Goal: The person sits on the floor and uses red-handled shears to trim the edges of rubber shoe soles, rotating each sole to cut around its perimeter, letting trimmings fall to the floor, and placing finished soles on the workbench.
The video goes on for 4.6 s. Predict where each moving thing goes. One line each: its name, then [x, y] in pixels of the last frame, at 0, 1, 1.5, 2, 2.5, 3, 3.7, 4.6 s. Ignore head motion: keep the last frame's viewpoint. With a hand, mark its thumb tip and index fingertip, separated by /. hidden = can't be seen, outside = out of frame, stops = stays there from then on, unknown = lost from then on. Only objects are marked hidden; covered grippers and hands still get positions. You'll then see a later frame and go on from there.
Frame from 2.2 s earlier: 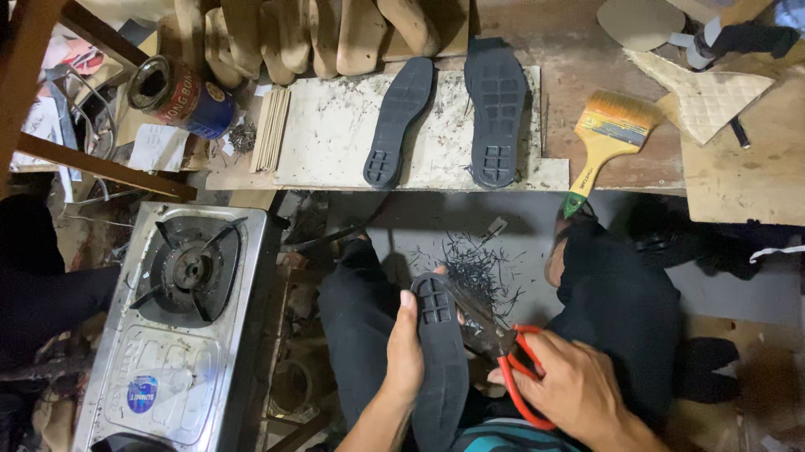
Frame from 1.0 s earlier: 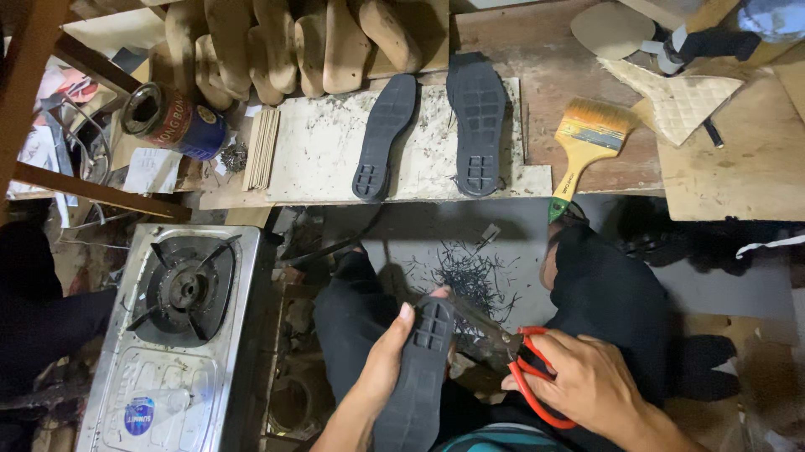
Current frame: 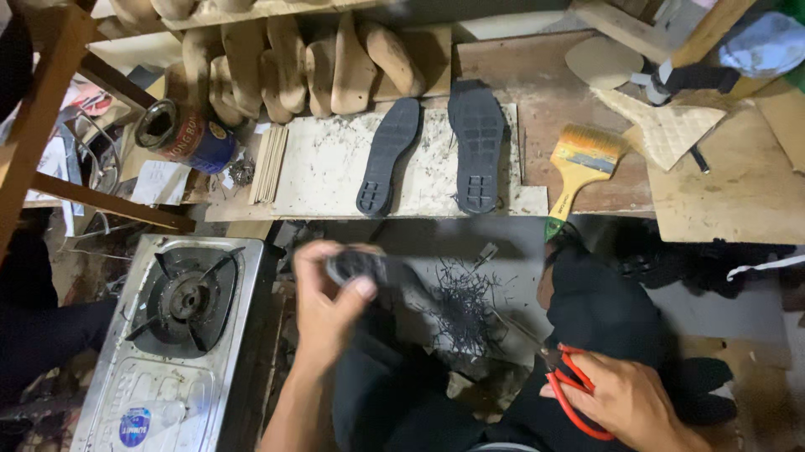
red-handled shears: [551, 359] [544, 350] [548, 349] [550, 368] [525, 391] [532, 394] [551, 403] [539, 371]
black rubber shoe sole: [377, 274] [388, 154] stops
black rubber shoe sole: [477, 146] [477, 146] [473, 125] [451, 264] [443, 296] [443, 303] [458, 316] [473, 332]
left hand: [370, 288]/[339, 252] [438, 181]/[408, 155] [483, 165]/[462, 144] [461, 303]/[456, 264] [462, 327]/[457, 294] [447, 315]/[445, 290] [461, 328]/[460, 297] [447, 325]/[442, 293]
right hand: [552, 394]/[558, 354] [548, 382]/[551, 361] [550, 376]/[559, 350] [540, 396]/[546, 382] [524, 420]/[522, 396] [530, 418]/[524, 398] [527, 396]/[522, 386] [530, 408]/[536, 399]

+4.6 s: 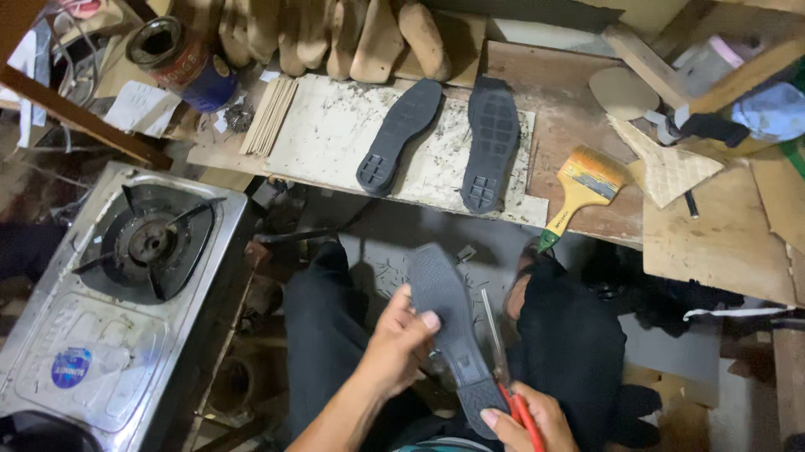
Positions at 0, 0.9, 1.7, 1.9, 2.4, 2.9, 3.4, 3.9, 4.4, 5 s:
red-handled shears: [506, 380] [483, 382] [492, 380] [485, 376] [489, 377] [507, 403] [504, 409] [495, 352] [495, 372] [487, 383]
black rubber shoe sole: [453, 334] [445, 357] [430, 348] [436, 365] [438, 363] [431, 362] [437, 368] [475, 376] [423, 322] [394, 309]
left hand: [434, 323]/[434, 291] [427, 341]/[428, 315] [411, 337]/[418, 314] [419, 345]/[426, 323] [420, 346]/[429, 325] [417, 355]/[431, 344] [421, 361]/[436, 350] [458, 373]/[460, 338] [430, 347]/[429, 313] [401, 332]/[396, 302]
right hand: [491, 414]/[497, 406] [471, 417]/[488, 381] [478, 418]/[494, 387] [469, 415]/[488, 374] [473, 417]/[491, 380] [502, 440]/[514, 414] [498, 447]/[516, 429] [480, 388]/[489, 385] [474, 403]/[488, 391] [474, 422]/[489, 375]

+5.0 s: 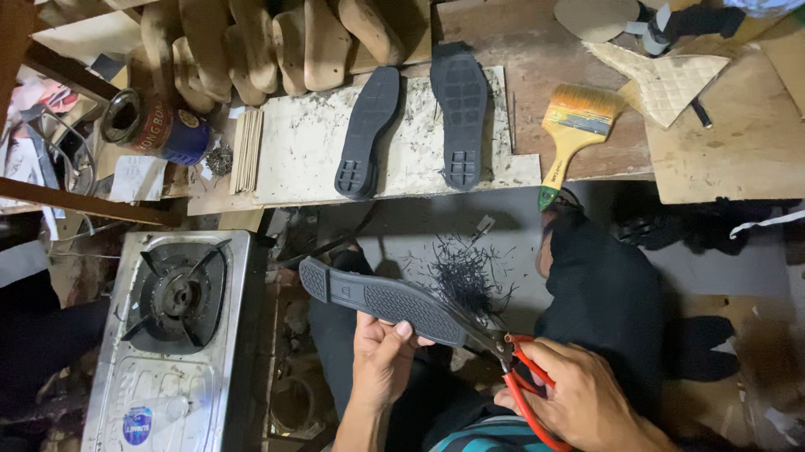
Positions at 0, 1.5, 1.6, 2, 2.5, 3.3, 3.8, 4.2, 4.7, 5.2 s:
red-handled shears: [506, 354] [505, 367] [509, 372] [509, 367] [491, 366] [493, 356] [481, 343] [515, 369] [515, 351] [486, 340]
black rubber shoe sole: [387, 301] [399, 318] [398, 320] [434, 325] [416, 331] [415, 316] [440, 337] [429, 340] [396, 340] [431, 359]
left hand: [405, 322]/[395, 292] [421, 351]/[417, 316] [419, 354]/[416, 320] [447, 372]/[446, 322] [414, 329]/[405, 286] [389, 306]/[402, 286] [425, 331]/[436, 312] [418, 344]/[430, 320] [361, 307]/[409, 281] [408, 313]/[440, 291]
right hand: [499, 396]/[506, 345] [503, 407]/[505, 357] [508, 406]/[514, 373] [499, 399]/[519, 382] [487, 404]/[500, 378] [483, 394]/[496, 369] [470, 388]/[488, 344] [511, 418]/[523, 370] [504, 390]/[523, 345] [488, 374]/[503, 331]

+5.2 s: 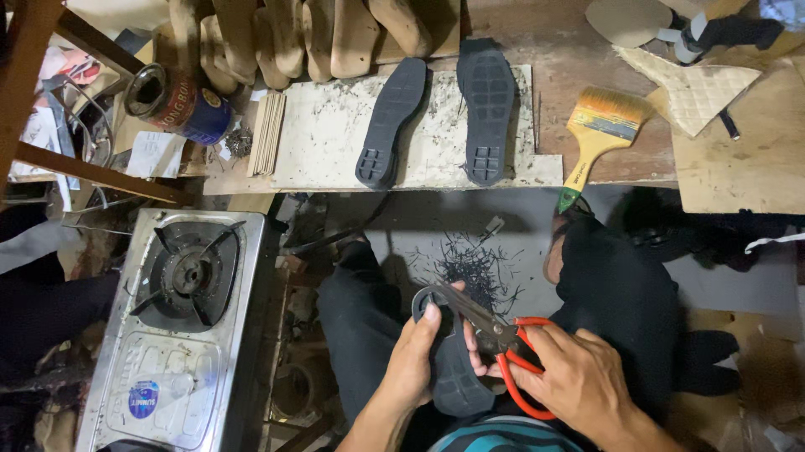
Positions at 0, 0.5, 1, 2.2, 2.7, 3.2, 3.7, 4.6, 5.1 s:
red-handled shears: [506, 336] [518, 340] [532, 343] [551, 351] [541, 345] [540, 343] [539, 343] [535, 358] [543, 373]
black rubber shoe sole: [450, 352] [441, 360] [440, 371] [388, 111] [392, 118] stops
black rubber shoe sole: [485, 112] [485, 112] [485, 112] [485, 112] [485, 112] [491, 101] [481, 195] [460, 282] [473, 288]
left hand: [431, 304]/[462, 285] [442, 306]/[468, 332] [452, 320]/[473, 346] [384, 161]/[373, 146] [390, 167]/[377, 147] [534, 162]/[495, 139] [486, 240]/[502, 205] [470, 307]/[457, 260] [462, 295]/[464, 270]
right hand: [505, 370]/[523, 328] [526, 373]/[536, 328] [543, 380]/[553, 333] [553, 380]/[562, 352] [547, 371]/[555, 339] [547, 372]/[555, 339] [551, 374]/[561, 345] [539, 390]/[530, 365] [531, 386]/[529, 366]

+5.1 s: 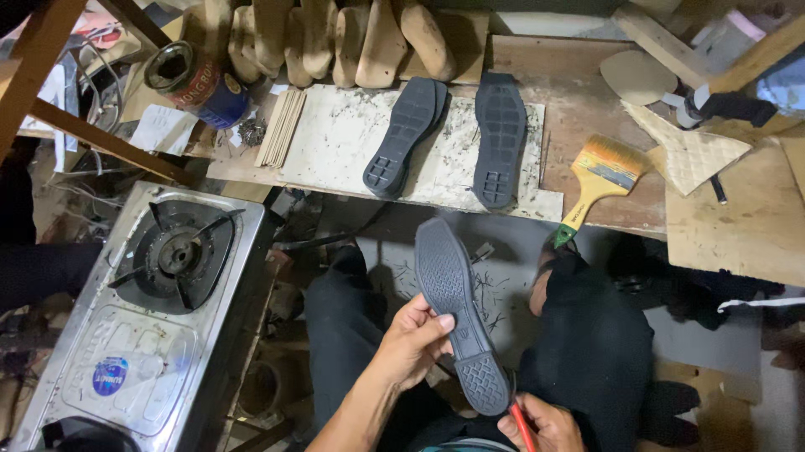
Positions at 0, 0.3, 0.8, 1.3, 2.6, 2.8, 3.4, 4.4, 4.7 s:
red-handled shears: [516, 407] [528, 420] [515, 399] [507, 365] [506, 374] [515, 378] [519, 381] [528, 384] [516, 343]
black rubber shoe sole: [459, 314] [463, 326] [452, 315] [472, 351] [467, 354] [457, 352] [445, 355] [448, 382] [485, 380]
left hand: [451, 320]/[457, 296] [462, 333]/[464, 301] [441, 311]/[443, 278] [469, 357]/[476, 325] [448, 341]/[456, 322] [438, 330]/[449, 317] [431, 349]/[444, 335] [437, 374]/[451, 365] [454, 374]/[457, 347]
right hand: [502, 418]/[502, 398] [511, 412]/[501, 388] [518, 402]/[505, 422] [506, 378]/[505, 383] [489, 403]/[500, 385] [503, 407]/[503, 382] [508, 425]/[522, 388] [516, 430]/[532, 405] [497, 379]/[504, 370]

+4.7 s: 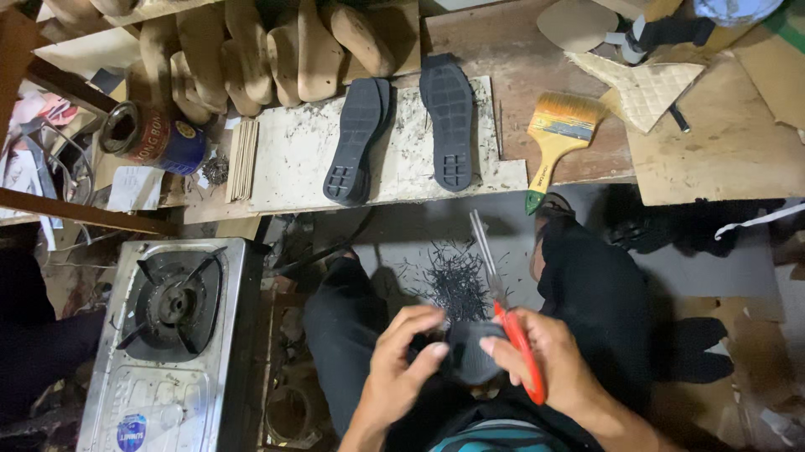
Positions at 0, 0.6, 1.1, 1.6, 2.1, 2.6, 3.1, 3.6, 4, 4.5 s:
red-handled shears: [499, 308] [501, 338] [490, 349] [495, 361] [494, 365] [499, 365] [479, 339] [498, 358] [524, 373] [493, 352]
black rubber shoe sole: [472, 350] [372, 297] [374, 299] [372, 306] [385, 313] [429, 322] [430, 323] [428, 341] [434, 345] [403, 334]
left hand: [438, 351]/[437, 324] [400, 317]/[381, 277] [398, 320]/[380, 284] [393, 330]/[376, 293] [406, 343]/[393, 305] [416, 333]/[416, 297] [411, 324]/[422, 306] [417, 342]/[429, 322] [418, 354]/[430, 318] [364, 297]/[408, 279]
right hand: [486, 347]/[493, 337] [492, 373]/[505, 343] [485, 392]/[490, 336] [496, 397]/[503, 371] [492, 401]/[500, 362] [485, 388]/[507, 377] [470, 381]/[482, 333] [492, 402]/[507, 356] [527, 416]/[541, 384] [486, 389]/[499, 343]

